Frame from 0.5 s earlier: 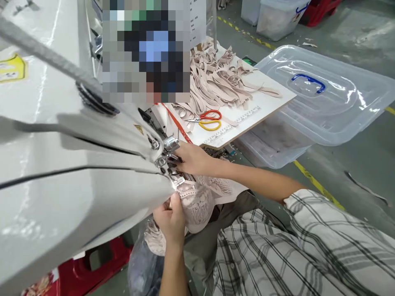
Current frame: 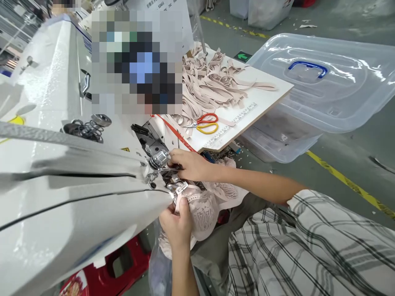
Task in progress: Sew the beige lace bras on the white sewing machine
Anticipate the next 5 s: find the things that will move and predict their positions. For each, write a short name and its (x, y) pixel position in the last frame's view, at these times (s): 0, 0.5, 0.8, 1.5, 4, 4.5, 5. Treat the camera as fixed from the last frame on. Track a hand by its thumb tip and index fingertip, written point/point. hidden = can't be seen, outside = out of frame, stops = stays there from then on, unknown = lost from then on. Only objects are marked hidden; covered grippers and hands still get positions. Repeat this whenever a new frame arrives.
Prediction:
beige lace bra: (205, 206) (262, 231) (244, 211) (232, 211) hidden hidden (232, 229)
left hand: (180, 197)/(171, 197) (236, 224)/(244, 213) (230, 234)/(225, 240) (198, 228)/(200, 218) unknown
right hand: (175, 171)/(169, 171) (191, 185)/(197, 180) (237, 143)/(246, 145) (226, 218)/(224, 214) unknown

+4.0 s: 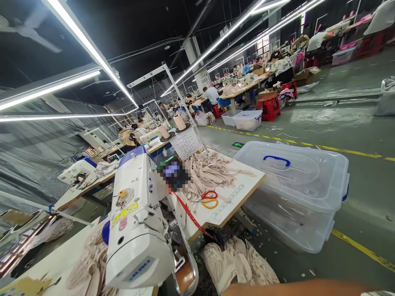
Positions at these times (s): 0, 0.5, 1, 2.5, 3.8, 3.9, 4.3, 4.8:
beige lace bra: hidden hidden outside outside (198, 288) (201, 289) (206, 284) (207, 286)

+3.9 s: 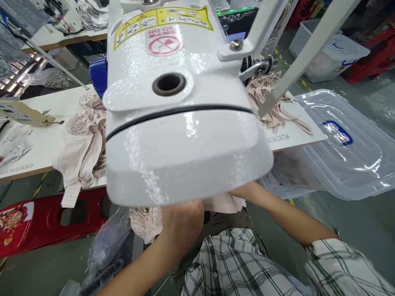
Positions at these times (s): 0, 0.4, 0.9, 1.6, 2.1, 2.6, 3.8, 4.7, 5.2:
beige lace bra: (221, 204) (229, 204) (228, 205) (219, 200) (215, 221) (212, 217) (219, 217) (208, 221) (206, 219)
red and yellow handled scissors: (237, 128) (237, 128) (237, 128) (237, 128) (237, 128) hidden hidden (221, 218) (213, 217)
left hand: (195, 193)/(201, 182) (196, 194)/(201, 180) (191, 196)/(199, 181) (199, 203)/(198, 200) (177, 211)/(176, 210) (189, 198)/(191, 202) (197, 203)/(200, 210) (190, 203)/(192, 212) (189, 201)/(190, 211)
right hand: (207, 174)/(195, 166) (203, 172)/(194, 166) (204, 173)/(194, 164) (214, 190)/(216, 192) (183, 214)/(184, 211) (198, 212)/(195, 209) (240, 139)/(238, 136) (225, 221)/(215, 210) (214, 224)/(207, 209)

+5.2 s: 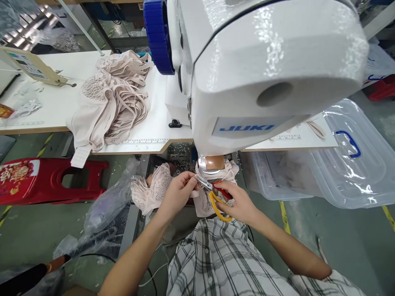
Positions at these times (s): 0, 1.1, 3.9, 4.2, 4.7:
beige lace bra: (212, 194) (215, 198) (218, 173) (224, 175) (227, 189)
left hand: (198, 175)/(197, 185) (195, 177)/(194, 182) (198, 162)/(203, 163) (199, 163)/(204, 164) (215, 184)/(212, 177)
right hand: (217, 201)/(212, 187) (224, 185)/(219, 180) unknown

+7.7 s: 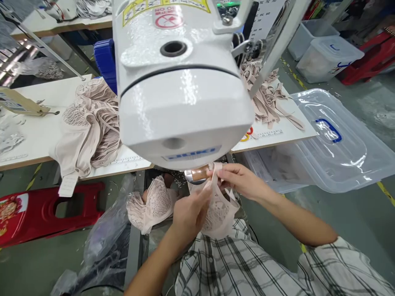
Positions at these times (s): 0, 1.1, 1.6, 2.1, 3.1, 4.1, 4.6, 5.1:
beige lace bra: (217, 210) (213, 207) (213, 209) (216, 198) (212, 184) (224, 189) (220, 184) (210, 185)
left hand: (207, 200)/(210, 191) (199, 178)/(203, 169) (198, 175)/(200, 168) (198, 177)/(201, 172) (186, 180)/(184, 175) (209, 185)/(208, 167) (195, 180)/(185, 167) (198, 177)/(185, 173)

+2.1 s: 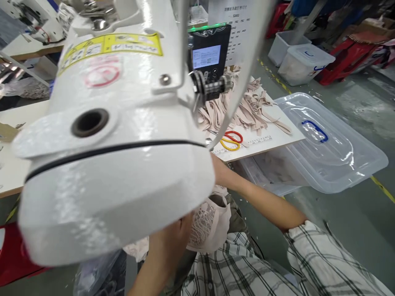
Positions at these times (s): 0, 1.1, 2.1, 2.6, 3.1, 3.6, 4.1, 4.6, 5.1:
beige lace bra: (209, 224) (203, 206) (216, 211) (211, 206) (201, 207) (203, 201) (205, 209) (199, 211) (198, 218)
beige bra strap: hidden hidden hidden hidden hidden hidden (185, 205) (102, 230) (157, 237)
left hand: (187, 201)/(190, 193) (175, 205)/(173, 198) (201, 207)/(198, 188) (185, 203)/(174, 189) (188, 199)/(174, 195) (191, 201)/(169, 200) (188, 211)/(188, 209) (26, 229)/(23, 239) (147, 220)/(147, 224)

